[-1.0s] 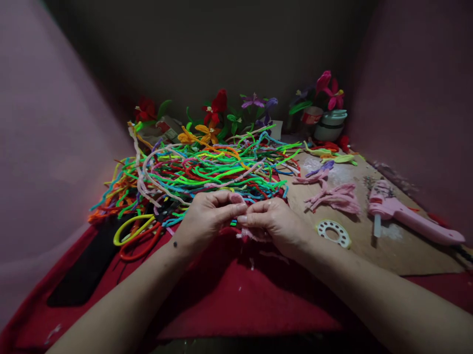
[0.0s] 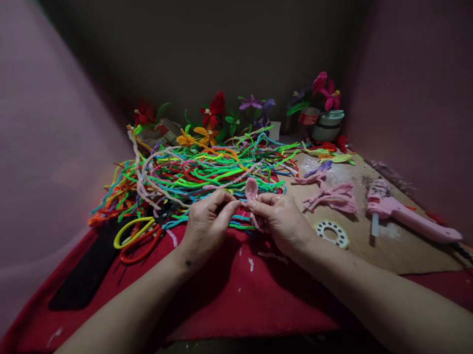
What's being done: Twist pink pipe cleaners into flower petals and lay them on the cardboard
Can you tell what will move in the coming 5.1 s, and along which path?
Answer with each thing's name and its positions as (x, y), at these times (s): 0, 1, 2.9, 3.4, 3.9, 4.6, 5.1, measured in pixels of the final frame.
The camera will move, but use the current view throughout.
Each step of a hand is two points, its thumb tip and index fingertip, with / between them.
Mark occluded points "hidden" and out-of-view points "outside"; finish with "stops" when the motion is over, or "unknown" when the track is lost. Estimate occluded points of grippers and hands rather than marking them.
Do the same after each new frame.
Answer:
pink pipe cleaner petal: (251, 192) (254, 193) (255, 196) (254, 198) (252, 200) stops
yellow and red handled scissors: (145, 234) (145, 234) hidden (201, 239) (205, 234) (204, 243) (205, 252)
left hand: (239, 203)/(236, 213) (250, 207)/(245, 213) unknown
right hand: (245, 200)/(255, 215) (245, 199)/(249, 206) (247, 202)/(253, 208) (248, 209)/(253, 215) (246, 213)/(250, 220) stops

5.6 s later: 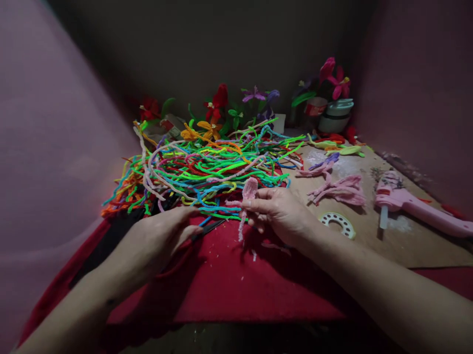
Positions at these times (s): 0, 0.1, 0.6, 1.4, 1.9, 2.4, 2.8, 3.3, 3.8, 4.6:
pink pipe cleaner petal: (249, 191) (247, 193) (254, 189) (250, 191) (241, 191) (236, 194) (231, 199) (226, 204) (224, 207) (221, 211)
yellow and red handled scissors: (193, 242) (189, 242) (168, 241) stops
right hand: (241, 203)/(246, 212) (240, 205)/(244, 214) (243, 198)/(248, 204) (247, 193)/(246, 199) (246, 200)/(242, 198) (239, 205)/(240, 206) (238, 211)/(238, 211) (241, 214)/(234, 216) (242, 216)/(236, 220) (243, 220)/(233, 223)

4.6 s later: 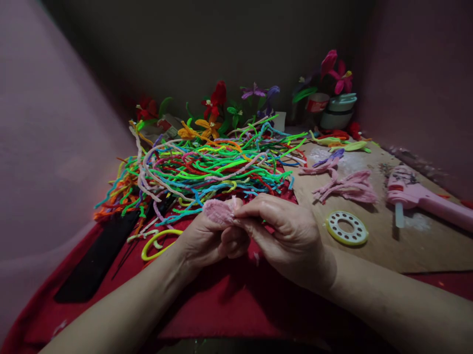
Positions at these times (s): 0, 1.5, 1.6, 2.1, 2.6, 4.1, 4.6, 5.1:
pink pipe cleaner petal: (220, 210) (228, 206) (230, 206) (232, 204) (232, 205) (247, 196) (251, 197) (254, 198)
left hand: (243, 224)/(233, 229) (241, 216)/(233, 223) (241, 214)/(232, 225) (240, 210)/(236, 219) (241, 210)/(238, 216) (240, 206)/(236, 216) (242, 206)/(238, 212) (244, 209)/(240, 211)
right hand: (245, 220)/(234, 224) (246, 211)/(240, 218) (247, 211)/(240, 217) (245, 212)/(238, 215) (245, 213)/(239, 216) (241, 206)/(241, 211) (243, 205)/(244, 212) (245, 206)/(247, 215)

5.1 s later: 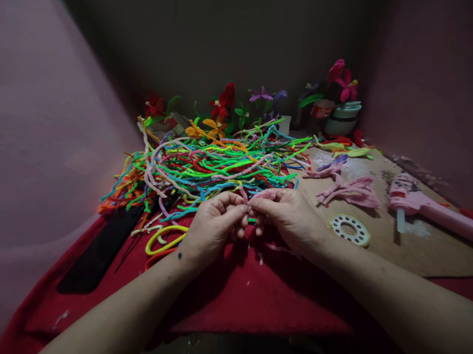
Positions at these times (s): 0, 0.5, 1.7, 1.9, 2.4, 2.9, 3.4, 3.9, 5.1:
pink pipe cleaner petal: (261, 197) (260, 198) (257, 204) (256, 205) (253, 204) (252, 204) (256, 199) (260, 199) (259, 196)

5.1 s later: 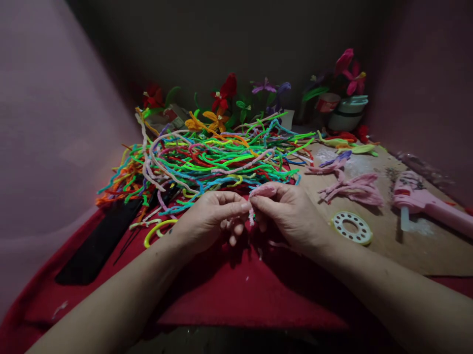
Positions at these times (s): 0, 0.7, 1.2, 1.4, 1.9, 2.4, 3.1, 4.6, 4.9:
pink pipe cleaner petal: (260, 192) (262, 189) (259, 188) (260, 189) (257, 190) (260, 177) (344, 158) (330, 167) (330, 167)
left hand: (252, 205)/(248, 213) (239, 199)/(239, 193) (246, 203)/(254, 231) (254, 205)/(255, 225) (254, 205)/(254, 223) (253, 191)/(250, 204) (349, 163)/(323, 174) (287, 152)/(278, 160) (215, 139)/(211, 146)
right hand: (252, 201)/(249, 204) (252, 196)/(256, 200) (250, 197)/(250, 202) (251, 196)/(251, 200) (257, 187)/(253, 202) (279, 164)/(267, 179) (238, 229)/(241, 236) (239, 241)/(250, 254) (237, 251)/(251, 267)

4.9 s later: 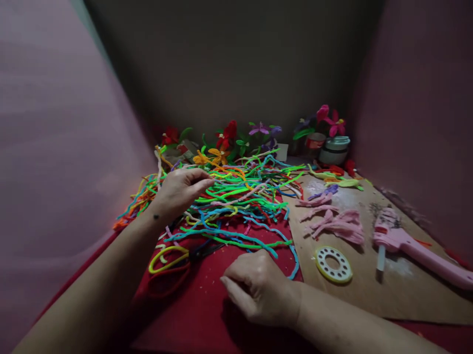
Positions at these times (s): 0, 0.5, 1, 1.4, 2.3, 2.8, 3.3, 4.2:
long pink pipe cleaner: (240, 198) (234, 201) (248, 237) (257, 247) (254, 247) (256, 273) (257, 288) (255, 288)
left hand: (215, 182)/(213, 185) (216, 207)/(219, 210) (227, 250)/(225, 265) (225, 276)/(219, 289) (204, 293)/(200, 300) (205, 317)/(206, 318) (230, 242)/(235, 226) (209, 230)/(213, 235)
right hand: (227, 283)/(239, 299) (227, 281)/(236, 298) (259, 205)/(254, 206) (276, 194)/(277, 193) (280, 189)/(277, 191) (268, 197)/(267, 205) (239, 233)/(240, 243) (242, 248)/(245, 254)

